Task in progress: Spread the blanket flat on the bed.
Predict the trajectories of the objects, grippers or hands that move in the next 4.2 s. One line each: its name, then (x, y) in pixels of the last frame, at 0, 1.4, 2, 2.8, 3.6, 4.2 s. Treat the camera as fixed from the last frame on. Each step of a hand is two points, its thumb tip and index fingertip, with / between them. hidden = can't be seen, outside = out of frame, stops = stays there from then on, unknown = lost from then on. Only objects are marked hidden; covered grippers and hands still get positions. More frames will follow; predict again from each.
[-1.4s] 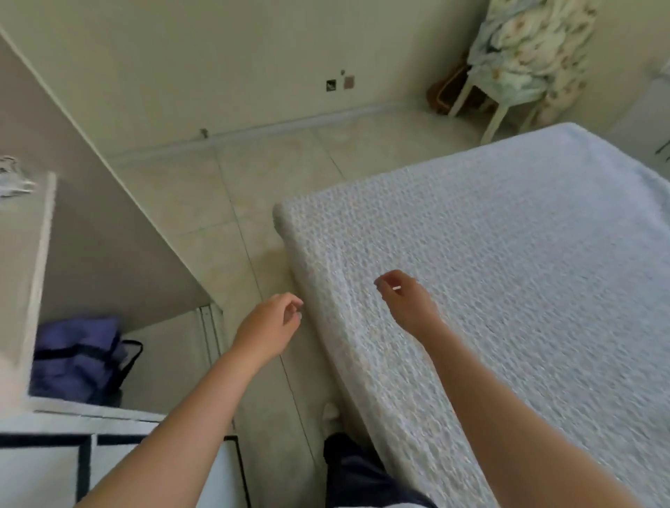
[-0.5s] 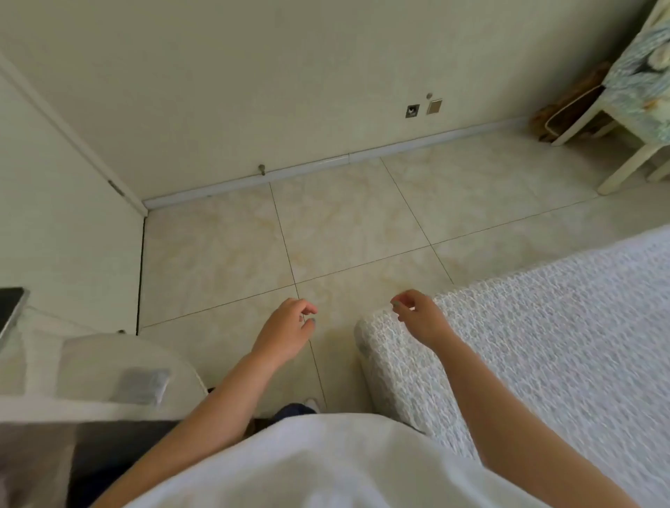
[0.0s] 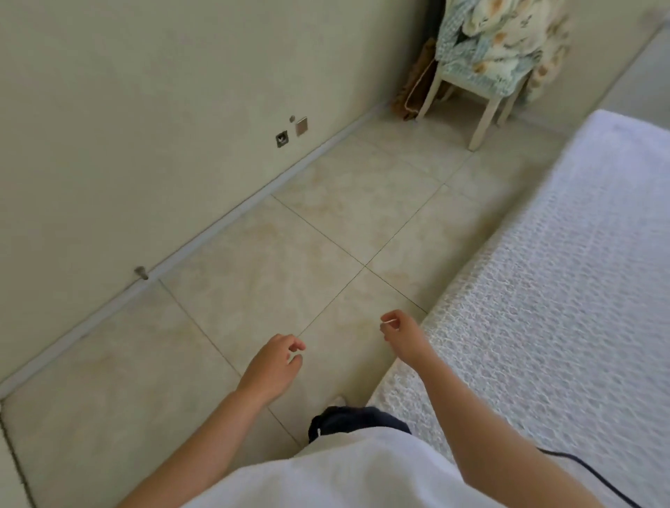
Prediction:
light grey patterned blanket: (586, 325) (586, 325) (555, 353) (584, 297) (544, 272) (572, 309)
left hand: (298, 354)/(305, 348) (424, 295)/(425, 298) (444, 309)/(439, 311) (442, 271)/(442, 271) (398, 249)/(400, 248) (407, 277)/(404, 277)
right hand: (383, 325)/(382, 322) (420, 344)/(418, 341) (403, 368)/(400, 364) (383, 347)/(377, 331) (334, 312)/(333, 295) (365, 331)/(369, 328)

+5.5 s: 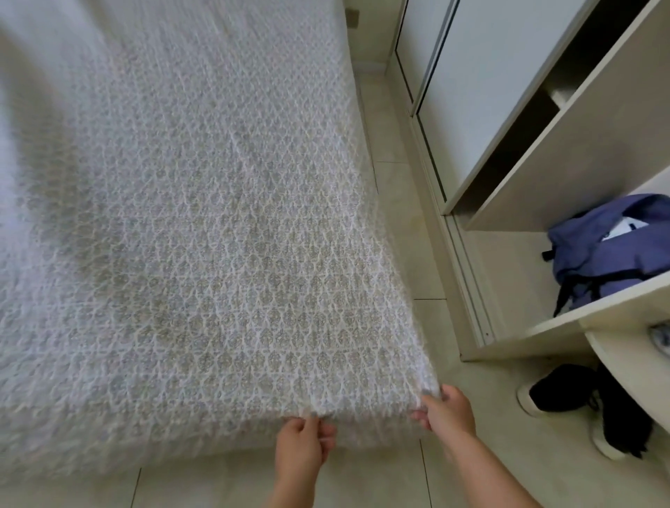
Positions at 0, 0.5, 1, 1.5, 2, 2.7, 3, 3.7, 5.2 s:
light grey patterned blanket: (167, 189) (136, 170) (136, 170) (136, 170) (136, 170) outside outside hidden outside
left hand: (318, 418)/(325, 433) (148, 489)/(154, 478) outside outside outside outside outside outside outside
right hand: (419, 396)/(428, 394) (237, 425)/(224, 429) outside outside outside outside outside outside outside

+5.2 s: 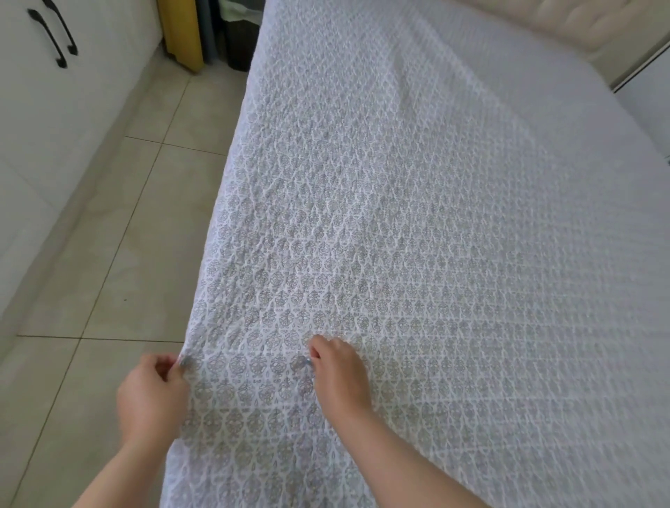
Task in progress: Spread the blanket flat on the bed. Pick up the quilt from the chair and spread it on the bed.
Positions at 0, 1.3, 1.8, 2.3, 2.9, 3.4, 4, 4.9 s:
light grey patterned blanket: (461, 220) outside stops
left hand: (175, 361)/(178, 365) outside unknown
right hand: (320, 353)/(314, 359) outside unknown

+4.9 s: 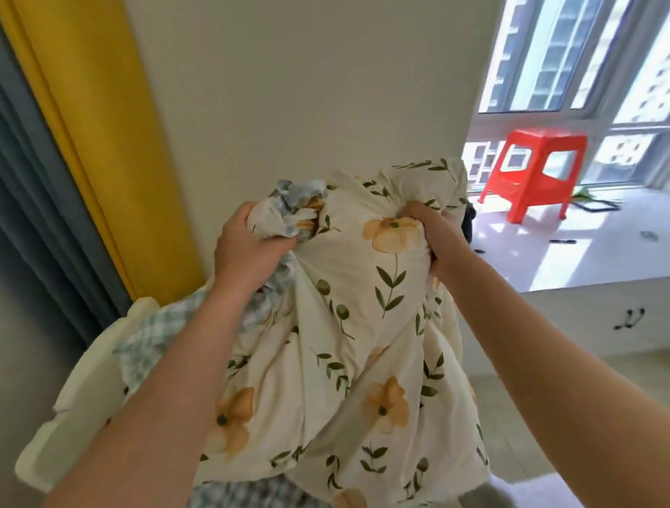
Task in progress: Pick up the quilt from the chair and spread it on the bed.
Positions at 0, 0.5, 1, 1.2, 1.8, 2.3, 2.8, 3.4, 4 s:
floral quilt with blue checked lining: (335, 340) outside hidden outside outside outside outside outside outside
left hand: (299, 231)/(280, 214) outside unknown

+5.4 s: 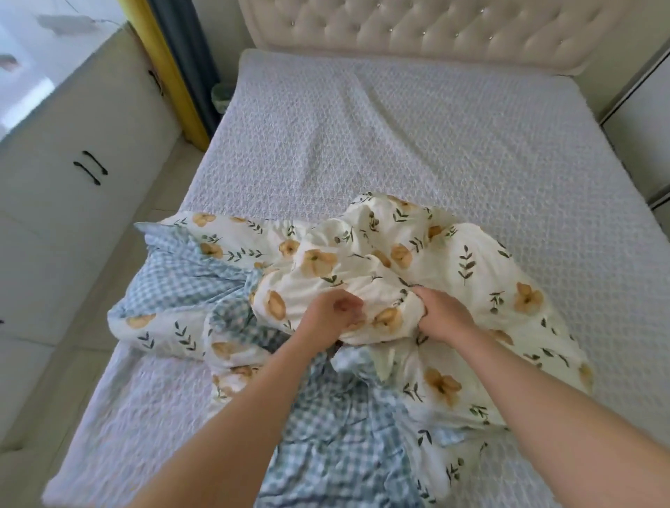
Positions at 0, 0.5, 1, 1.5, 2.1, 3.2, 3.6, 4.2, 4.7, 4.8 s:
floral quilt with blue checked lining: (351, 335) (335, 326) (343, 326) (345, 313) (372, 322) (376, 322) (356, 331) (322, 334) (315, 345) (312, 339)
left hand: (349, 315)/(363, 310) (303, 292)/(250, 307) (363, 308)/(353, 305) (448, 365)/(452, 357) (414, 304)/(398, 255) (349, 265)/(350, 261) (262, 395)/(266, 347) (189, 481)/(194, 450) outside (237, 468)/(250, 467)
right hand: (417, 314)/(404, 298) (504, 279)/(509, 270) (502, 312)/(497, 284) (452, 290)/(449, 283) (595, 284)/(585, 296) (475, 261)/(469, 265) (372, 350)/(361, 317) (298, 371)/(310, 350) (303, 399)/(299, 398) (299, 416)/(295, 420)

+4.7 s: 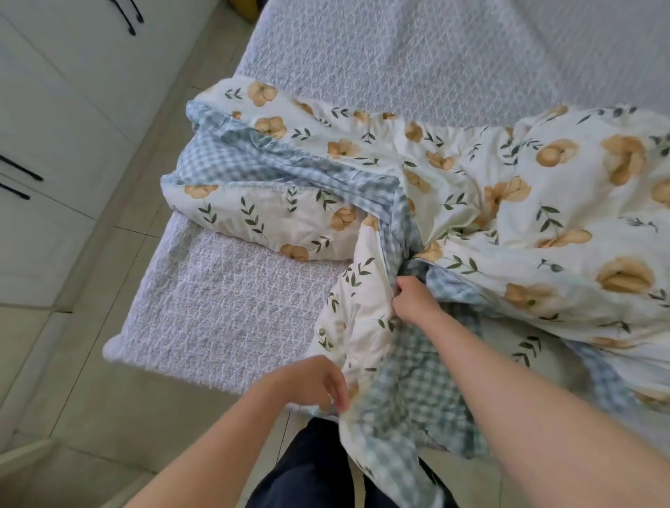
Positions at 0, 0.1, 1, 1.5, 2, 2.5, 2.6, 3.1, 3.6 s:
floral quilt with blue checked lining: (419, 241) (418, 234) (530, 275) (579, 282) (489, 267) (490, 251) (487, 244) (483, 212) (493, 206)
left hand: (323, 407)/(346, 410) (328, 353)/(343, 354) (519, 345)/(522, 343) (503, 324)/(447, 244) (307, 235)/(325, 243) (334, 178)/(357, 161) (363, 171)/(371, 156) (523, 259)/(486, 244) (569, 135)/(575, 144)
right hand: (401, 296)/(395, 295) (401, 313)/(395, 316) (494, 430)/(487, 381) (651, 210)/(636, 206) (533, 266)/(524, 241) (404, 296)/(407, 301) (449, 263)/(448, 259) (596, 194)/(573, 200) (526, 315)/(560, 261)

